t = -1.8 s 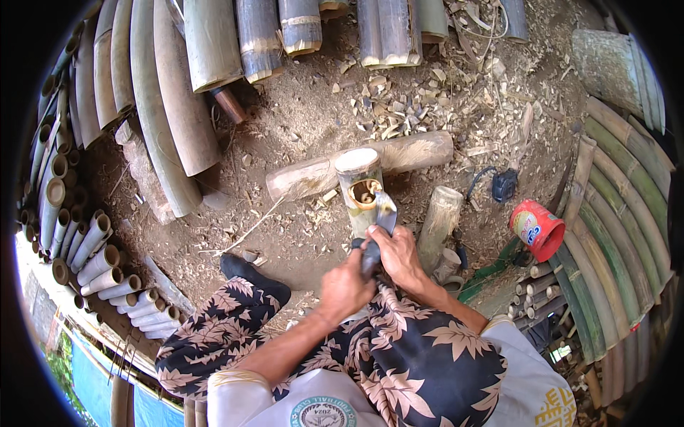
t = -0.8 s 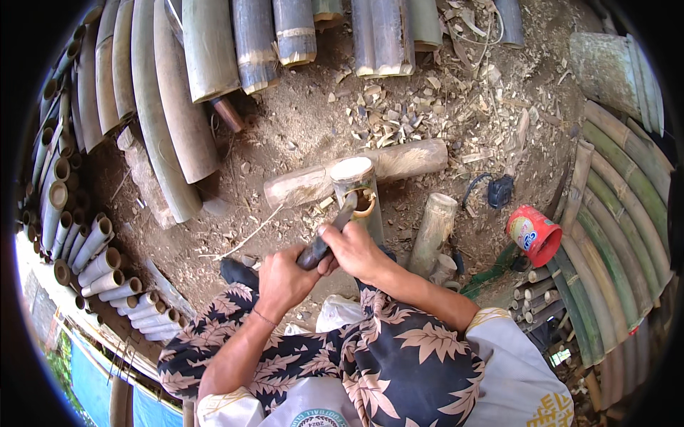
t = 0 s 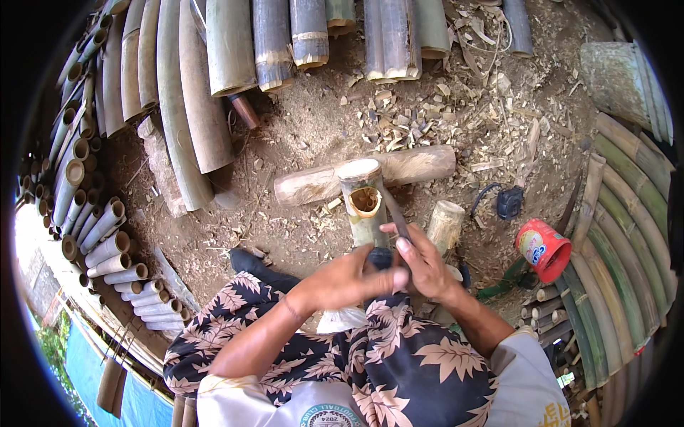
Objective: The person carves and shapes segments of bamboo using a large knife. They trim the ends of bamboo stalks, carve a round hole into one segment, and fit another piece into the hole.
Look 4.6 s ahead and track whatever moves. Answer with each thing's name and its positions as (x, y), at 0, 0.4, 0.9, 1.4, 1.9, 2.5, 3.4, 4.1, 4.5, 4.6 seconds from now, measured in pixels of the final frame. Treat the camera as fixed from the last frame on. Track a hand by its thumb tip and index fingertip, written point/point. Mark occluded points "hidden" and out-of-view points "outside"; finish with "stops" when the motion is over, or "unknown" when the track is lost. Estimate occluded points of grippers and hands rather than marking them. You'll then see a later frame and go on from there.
curved carving knife with dark handle: (402, 233) (406, 217) (407, 221) (406, 219) (399, 170) (371, 248) (374, 261) (372, 258) (414, 242) (387, 249)
left hand: (400, 275)/(372, 261) (396, 203)/(412, 216) (399, 206)/(407, 223) (404, 203)/(415, 216) (355, 194)/(377, 186) (371, 231)/(370, 256) (375, 238)/(383, 244) (371, 230)/(375, 248) (397, 223)/(418, 220) (383, 229)/(399, 234)
right hand: (394, 247)/(385, 233) (415, 228)/(408, 207) (413, 230)/(411, 214) (415, 228)/(410, 213) (379, 210)/(383, 203) (366, 260)/(373, 246) (380, 276)/(378, 249) (371, 274)/(371, 243) (421, 253)/(419, 231) (400, 270)/(398, 245)

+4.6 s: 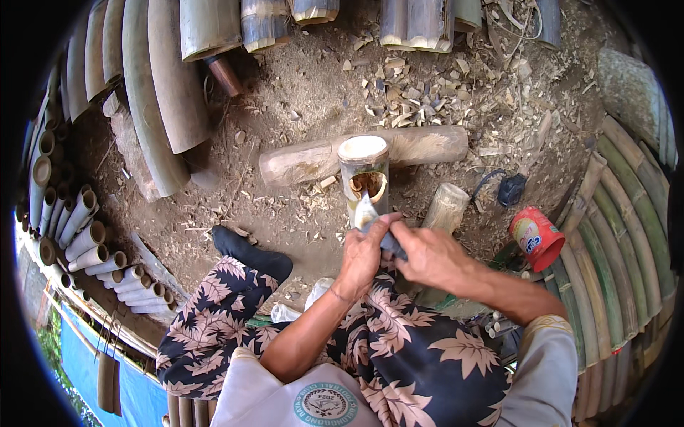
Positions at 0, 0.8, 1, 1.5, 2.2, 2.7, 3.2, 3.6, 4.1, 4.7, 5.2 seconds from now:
curved carving knife with dark handle: (387, 237) (361, 235) (365, 229) (411, 195) (410, 200) (413, 219) (312, 227) (321, 229) (379, 208) (336, 246) (329, 242)
left hand: (385, 216)/(400, 220) (363, 211)/(347, 232) (366, 209)/(351, 227) (380, 187)/(402, 178) (378, 184)/(402, 184) (409, 288)/(396, 236) (296, 252)/(288, 232) (300, 255)/(292, 239) (350, 207)/(337, 208) (318, 267)/(320, 247) (291, 252)/(294, 239)
right hand: (402, 260)/(400, 233) (351, 253)/(361, 228) (353, 244)/(363, 219) (413, 210)/(409, 188) (406, 217)/(406, 199) (398, 225)/(402, 222) (327, 200)/(314, 223) (338, 202)/(323, 218) (389, 184)/(365, 181) (349, 227)/(341, 231) (346, 224)/(326, 230)

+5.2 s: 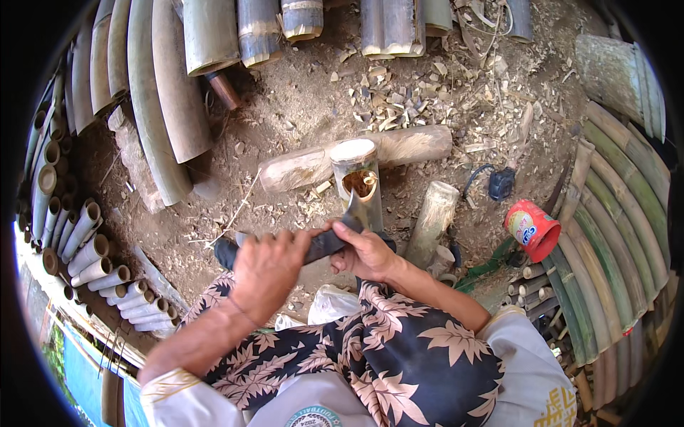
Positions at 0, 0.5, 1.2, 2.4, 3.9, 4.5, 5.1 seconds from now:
curved carving knife with dark handle: (326, 241) (369, 248) (376, 238) (347, 245) (400, 226) (398, 185) (403, 216)
left hand: (291, 254)/(293, 241) (336, 266)/(341, 251) (382, 266)/(370, 235) (332, 272)/(332, 253) (403, 264)/(369, 236) (367, 180)/(388, 174) (391, 203)/(408, 212)
right hand: (341, 223)/(323, 230) (372, 234)/(361, 238) (369, 217)/(367, 225) (352, 228)/(348, 229) (394, 237)/(389, 217) (396, 197)/(396, 196) (414, 229)/(410, 211)

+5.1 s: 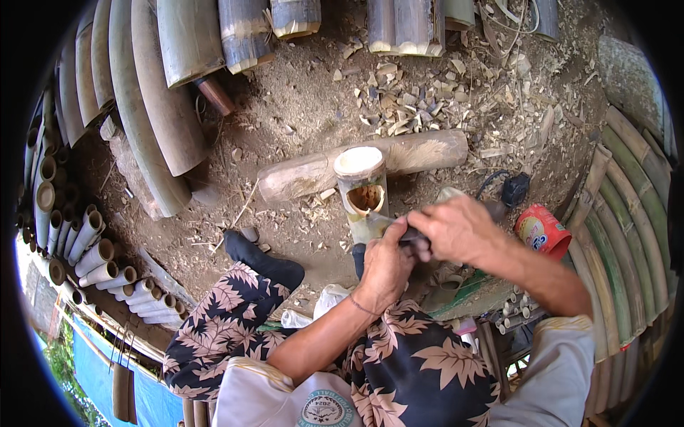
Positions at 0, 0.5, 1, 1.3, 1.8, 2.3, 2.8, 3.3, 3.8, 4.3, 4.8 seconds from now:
curved carving knife with dark handle: (411, 230) (360, 239) (416, 240) (383, 250) (386, 244) (408, 166) (383, 249) (317, 230) (339, 180) (333, 250) (376, 246)
left hand: (399, 216)/(417, 225) (361, 224)/(347, 238) (400, 218)/(424, 211) (376, 225)/(381, 255) (379, 222)/(378, 238) (354, 190)/(382, 182) (372, 291)/(361, 248) (284, 252)/(280, 235) (366, 226)/(340, 226) (316, 271)/(319, 255) (375, 276)/(362, 248)
right hand: (422, 243)/(419, 224) (349, 249)/(359, 235) (438, 243)/(421, 223) (385, 269)/(379, 232) (388, 262)/(384, 227) (382, 201)/(377, 192) (379, 241)/(373, 239) (334, 206)/(311, 219) (388, 200)/(360, 205) (342, 240)/(339, 248) (373, 220)/(369, 230)

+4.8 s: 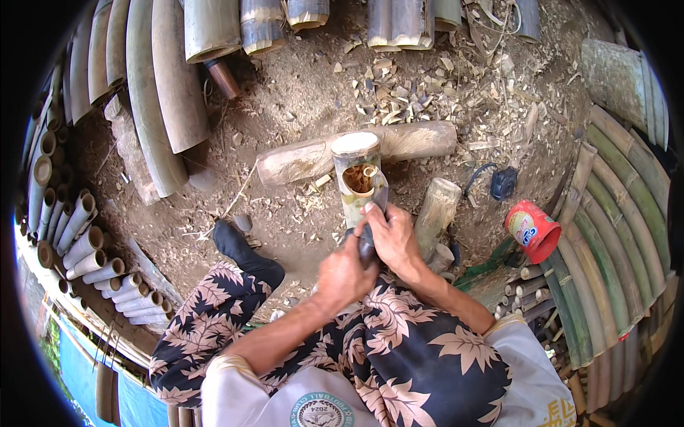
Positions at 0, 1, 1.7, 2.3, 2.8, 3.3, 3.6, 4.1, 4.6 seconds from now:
curved carving knife with dark handle: (370, 233) (336, 234) (321, 214) (342, 146) (440, 203) (408, 206) (381, 224) (390, 215) (392, 130)
left hand: (368, 264)/(356, 236) (306, 256)/(306, 241) (314, 236)/(305, 227) (347, 169)/(332, 172) (432, 257)/(416, 227) (396, 200)/(414, 208) (375, 216)/(375, 241) (383, 201)/(383, 226) (348, 179)/(391, 185)
right hand: (367, 206)/(363, 217) (347, 221)/(334, 223) (319, 211)/(318, 213) (384, 170)/(361, 179) (429, 222)/(422, 199) (426, 219)/(417, 208) (379, 241)/(378, 225) (390, 228)/(390, 210) (380, 166)/(386, 163)

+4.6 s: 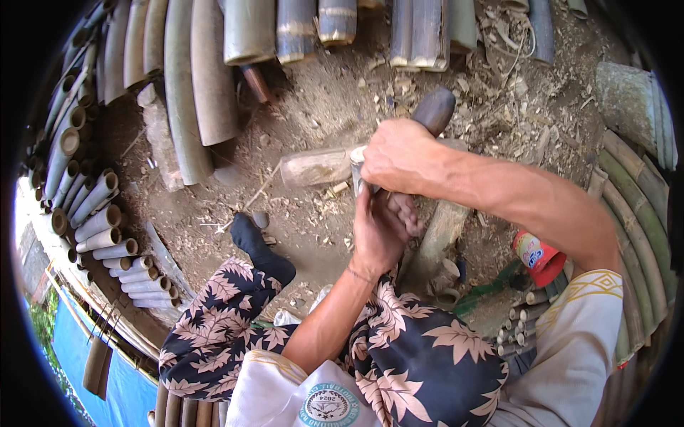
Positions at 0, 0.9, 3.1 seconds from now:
curved carving knife with dark handle: (406, 141) (496, 156) (496, 156)
dark purplish bamboo segment: (430, 34) (468, 20) hidden
left hand: (364, 184)/(403, 193) (442, 182)/(394, 146) (467, 394)/(536, 381)
right hand: (394, 175)/(400, 173) (461, 124)/(437, 103) unknown

